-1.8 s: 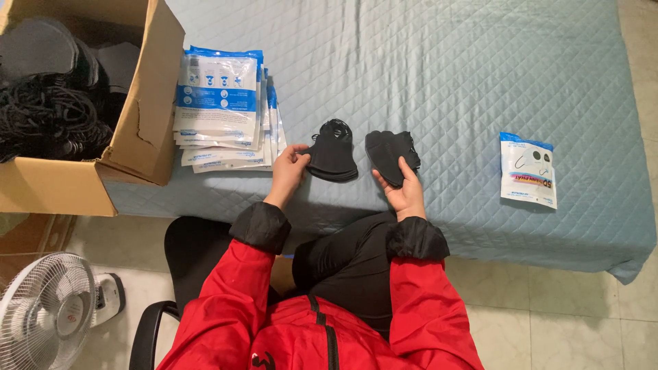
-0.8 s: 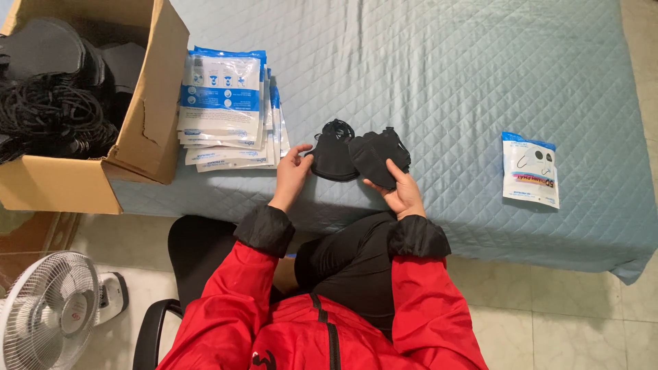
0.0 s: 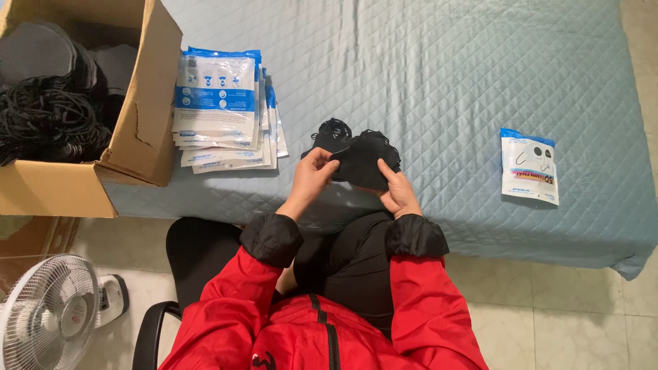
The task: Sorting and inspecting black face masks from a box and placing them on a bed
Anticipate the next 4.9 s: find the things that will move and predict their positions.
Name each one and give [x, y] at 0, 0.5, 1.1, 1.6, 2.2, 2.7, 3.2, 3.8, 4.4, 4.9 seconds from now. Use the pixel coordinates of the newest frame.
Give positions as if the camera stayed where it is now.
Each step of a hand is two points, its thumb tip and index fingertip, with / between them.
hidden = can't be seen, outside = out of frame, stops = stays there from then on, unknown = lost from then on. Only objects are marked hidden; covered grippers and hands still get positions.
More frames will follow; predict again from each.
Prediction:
bunch of black face masks: [372, 161] [390, 152] [386, 153] [385, 154] [382, 157] [379, 156] [369, 154] [362, 160] [379, 152] [372, 155]
left hand: [337, 162]/[333, 161] [309, 156]/[305, 149] [311, 158]/[310, 147] [310, 156]/[311, 147] [310, 157]/[311, 147] [311, 158]/[312, 148] [313, 160]/[314, 150] [315, 162]/[317, 151] [314, 163]/[316, 152] [318, 158]/[319, 141]
right hand: [378, 159]/[370, 155] [401, 152]/[393, 152] [396, 153]/[388, 153] [395, 155]/[387, 153] [390, 156]/[383, 155] [386, 154]/[380, 154] [375, 155]/[370, 152] [368, 160]/[363, 155] [391, 151]/[379, 151] [386, 152]/[371, 151]

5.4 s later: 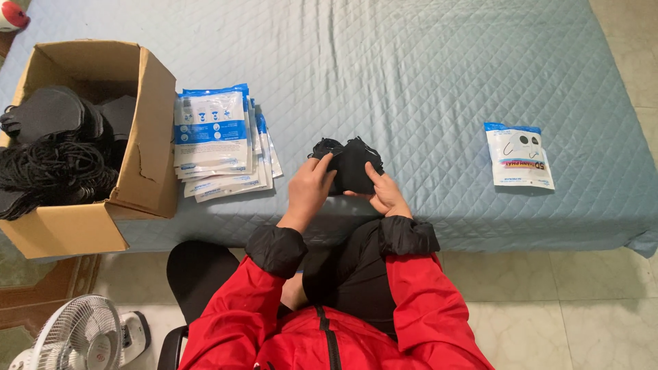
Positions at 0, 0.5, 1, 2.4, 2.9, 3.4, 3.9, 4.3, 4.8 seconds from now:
bunch of black face masks: [358, 166] [358, 166] [377, 151] [358, 167] [385, 160] [381, 159] [369, 164] [363, 165] [375, 162]
black face mask: hidden [348, 165] [328, 168] hidden hidden hidden hidden hidden hidden
black face mask: hidden hidden hidden [341, 171] [325, 152] [328, 170] stops
left hand: [333, 172]/[330, 156] [320, 165]/[320, 161] [302, 174]/[301, 169] [317, 177]/[318, 172] [300, 159]/[300, 154] [304, 178]/[305, 170] stops
right hand: [366, 165]/[355, 164] [368, 164]/[358, 162] [388, 157]/[383, 158] [360, 173]/[357, 162] [386, 160]/[382, 160] [383, 161]/[381, 160] [372, 164]/[372, 159] [369, 168]/[369, 161] [380, 163]/[378, 157]

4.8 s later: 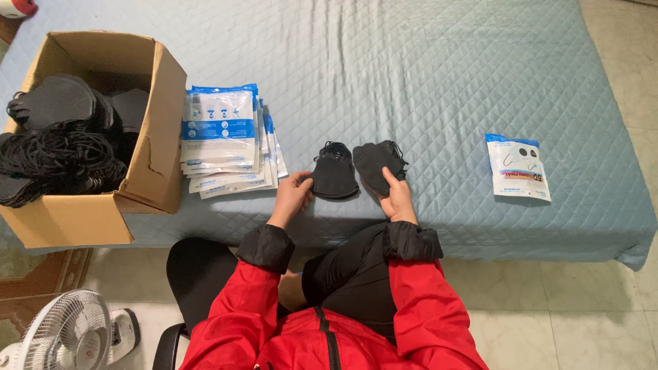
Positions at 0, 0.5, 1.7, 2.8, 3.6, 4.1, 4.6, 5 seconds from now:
bunch of black face masks: [378, 165] [363, 169] [385, 162] [373, 166] [374, 164] [361, 172] [361, 176] [382, 161]
black face mask: hidden hidden hidden hidden hidden hidden [351, 177] [332, 160]
left hand: [311, 180]/[311, 174] [325, 175]/[322, 156] [310, 176]/[307, 172] [334, 203]/[316, 158] [336, 195]/[319, 159] [345, 182]/[333, 156] [330, 177]/[330, 167] [309, 168]/[307, 158]
right hand: [383, 167]/[381, 161] [374, 170]/[365, 164] [389, 161]/[383, 162] [381, 166]/[377, 161] [391, 161]/[376, 159] [373, 171]/[362, 166] [374, 170]/[364, 166] [397, 157]/[384, 162]

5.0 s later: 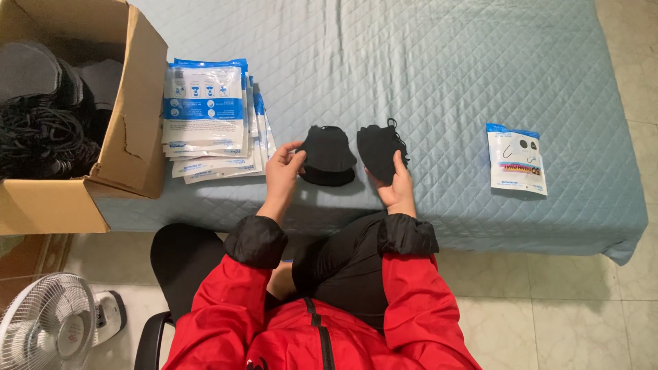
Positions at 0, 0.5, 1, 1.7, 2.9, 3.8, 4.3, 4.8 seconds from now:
bunch of black face masks: [380, 150] [377, 152] [374, 154] [371, 156] [361, 160] [379, 152] [370, 157] [357, 163]
black face mask: [328, 149] [323, 167] [323, 167] [323, 167] hidden hidden hidden hidden
left hand: [303, 155]/[301, 145] [332, 187]/[343, 169] [277, 353]/[346, 322] [235, 235]/[276, 225] [340, 166]/[330, 151] [306, 167]/[303, 155] [334, 169]/[330, 144] [327, 157]/[326, 141]
right hand: [396, 147]/[382, 151] [394, 148]/[380, 151] [392, 151]/[379, 153] [390, 152]/[376, 153] [378, 167]/[371, 160] [393, 149]/[381, 152] [394, 153]/[375, 152] [375, 160]/[358, 158]

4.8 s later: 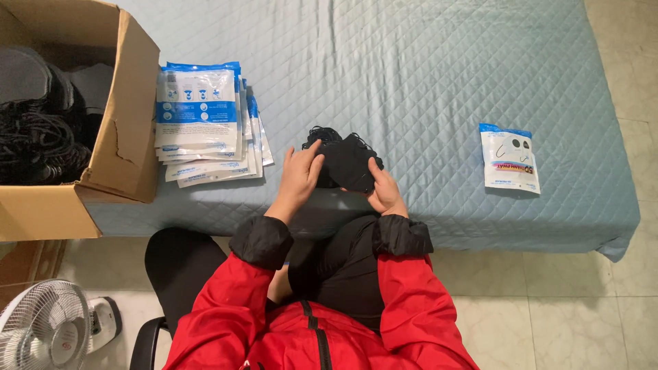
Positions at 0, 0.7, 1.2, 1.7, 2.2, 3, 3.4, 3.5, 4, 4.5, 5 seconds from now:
bunch of black face masks: [352, 163] [354, 166] [374, 154] [357, 161] [352, 166] [363, 159] [371, 150] [370, 151] [347, 163] [345, 168] [369, 153]
black face mask: hidden hidden hidden hidden hidden [331, 135] [322, 161] [323, 161] hidden hidden hidden
left hand: [321, 157]/[320, 142] [318, 158]/[316, 155] [303, 166]/[302, 157] [309, 161]/[308, 148] [337, 171]/[328, 151] [304, 144]/[301, 138] [298, 170]/[297, 158] [298, 171]/[297, 159] [312, 160]/[308, 147] [317, 165]/[315, 161] [296, 161]/[293, 158]
right hand: [369, 160]/[352, 158] [369, 157]/[357, 157] [380, 158]/[379, 157] [375, 154]/[362, 158] [374, 155]/[354, 158] [376, 158]/[371, 155] [385, 154]/[384, 151] [383, 155]/[381, 150] [359, 167]/[356, 161] [360, 163]/[353, 162] [389, 154]/[382, 154]

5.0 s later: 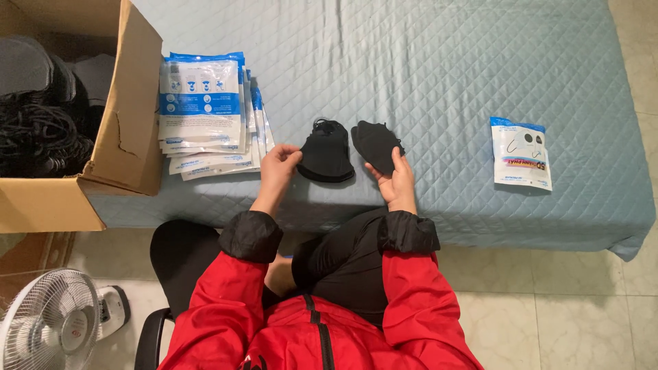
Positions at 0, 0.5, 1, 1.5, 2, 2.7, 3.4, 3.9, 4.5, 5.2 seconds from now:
bunch of black face masks: [375, 146] [354, 156] [351, 161] [349, 156] [375, 140] hidden hidden hidden hidden hidden
stack of black face masks: [327, 154] [327, 154] [327, 154] [327, 154] [327, 154] [326, 154] [334, 163] [337, 164] [332, 175] [297, 228]
left hand: [300, 154]/[298, 150] [311, 149]/[307, 139] [328, 157]/[323, 151] [310, 141]/[308, 140] [298, 158]/[293, 155] [308, 157]/[303, 144] [328, 171]/[315, 165] [324, 177]/[323, 157] [318, 158]/[316, 174] [337, 218]/[333, 185]
right hand: [395, 147]/[389, 147] [374, 152]/[366, 152] [365, 157]/[357, 157] [357, 170]/[356, 158] [386, 153]/[392, 142] [362, 157]/[365, 144] [337, 178]/[351, 162] [340, 178]/[345, 159] [340, 166]/[341, 164] [327, 199]/[330, 196]

